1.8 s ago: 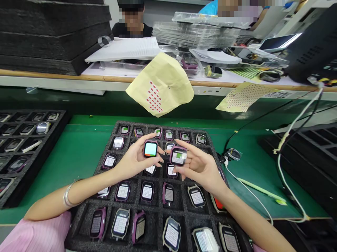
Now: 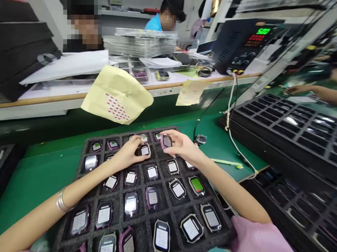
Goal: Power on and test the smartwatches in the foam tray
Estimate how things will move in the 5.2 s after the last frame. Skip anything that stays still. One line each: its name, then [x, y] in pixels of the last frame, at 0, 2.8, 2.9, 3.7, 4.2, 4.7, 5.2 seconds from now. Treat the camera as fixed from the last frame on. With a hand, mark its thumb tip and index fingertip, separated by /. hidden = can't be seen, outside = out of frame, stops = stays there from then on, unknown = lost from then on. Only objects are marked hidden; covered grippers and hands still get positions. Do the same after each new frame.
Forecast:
beige smartwatch: [145, 150] hidden hidden hidden [122, 157] stops
purple smartwatch: [166, 141] hidden hidden [163, 138] [140, 149] [139, 150] [138, 153]

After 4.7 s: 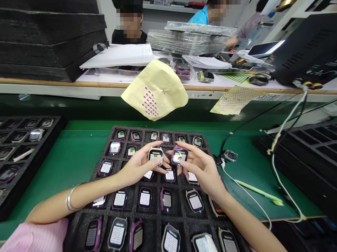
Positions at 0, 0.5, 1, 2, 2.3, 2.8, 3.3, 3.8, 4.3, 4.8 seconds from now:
beige smartwatch: [156, 156] [155, 156] [153, 157] [168, 154] [166, 138] stops
purple smartwatch: [180, 155] [179, 159] [179, 162] [187, 155] [181, 139] stops
purple smartwatch: [106, 167] [106, 167] [106, 167] [106, 167] [106, 167] [113, 155] [112, 149] [126, 136] [144, 147] [144, 150]
purple smartwatch: [214, 179] [214, 179] [214, 179] [214, 179] [214, 179] [207, 159] [204, 155] [209, 143] [169, 151] [167, 157]
black foam tray of smartwatches: [157, 185] [157, 185] [157, 185] [157, 185] [157, 185] [160, 168] [157, 161] stops
left hand: [163, 158]/[165, 141] [165, 163]/[162, 139] [162, 157]/[163, 145] [172, 162]/[172, 144] [159, 168]/[158, 143] [113, 152]/[112, 140] [114, 154]/[115, 148] [126, 144]/[124, 131] [146, 156]/[152, 139] [144, 158]/[151, 137]
right hand: [179, 159]/[176, 142] [180, 162]/[176, 141] [180, 163]/[174, 146] [183, 159]/[181, 148] [197, 163]/[196, 148] [208, 162]/[207, 153] [202, 159]/[201, 151] [202, 151]/[205, 138] [170, 157]/[167, 141] [168, 160]/[165, 145]

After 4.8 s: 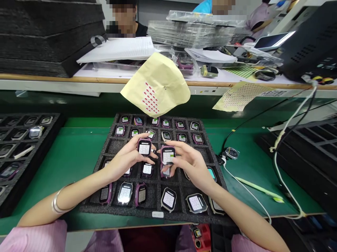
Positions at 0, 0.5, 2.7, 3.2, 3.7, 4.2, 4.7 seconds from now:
purple smartwatch: [144, 148] [146, 151] hidden [145, 146] [153, 150] [152, 148] [150, 149]
purple smartwatch: [168, 155] [173, 156] hidden [184, 142] [182, 151] [178, 152] [178, 156]
left hand: [145, 156]/[152, 135] [153, 150]/[157, 139] unknown
right hand: [170, 158]/[166, 143] [175, 152]/[169, 144] unknown

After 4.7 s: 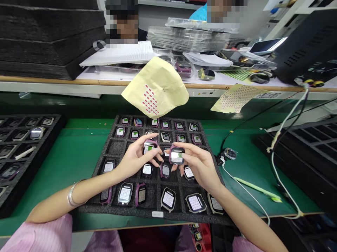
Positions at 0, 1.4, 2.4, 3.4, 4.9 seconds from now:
purple smartwatch: [150, 148] [114, 147] hidden [113, 147] [113, 147]
purple smartwatch: [177, 155] [202, 154] hidden hidden hidden
purple smartwatch: [134, 149] [134, 149] [138, 138] [151, 148] [150, 149]
beige smartwatch: [188, 153] [188, 153] [183, 140] [176, 150] [174, 152]
left hand: [158, 149]/[159, 134] [119, 150]/[117, 142] [144, 146]/[143, 132] [156, 145]/[158, 137] [149, 157]/[156, 137]
right hand: [180, 154]/[174, 143] [200, 155]/[194, 147] [184, 149]/[183, 132] [178, 144]/[172, 139] [171, 161]/[171, 139]

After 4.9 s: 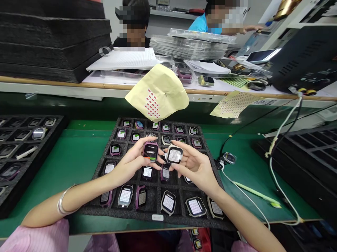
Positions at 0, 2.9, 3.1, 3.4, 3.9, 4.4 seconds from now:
beige smartwatch: [175, 155] hidden [193, 138] [178, 147] [177, 147] [177, 151]

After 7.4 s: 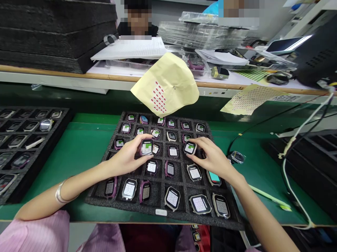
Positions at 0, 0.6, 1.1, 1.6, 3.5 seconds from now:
beige smartwatch: [190, 148] hidden hidden hidden [198, 153]
purple smartwatch: [155, 148] [154, 149] [155, 139] [149, 143] [152, 152]
purple smartwatch: [173, 151] [173, 151] [183, 148] [172, 149] hidden
left hand: [152, 154]/[153, 136] [150, 152]/[154, 144] [157, 147]/[158, 134] [152, 154]/[155, 137] [159, 151]/[164, 137]
right hand: [189, 153]/[187, 141] [174, 156]/[172, 146] [178, 158]/[176, 139] [169, 160]/[167, 139] unknown

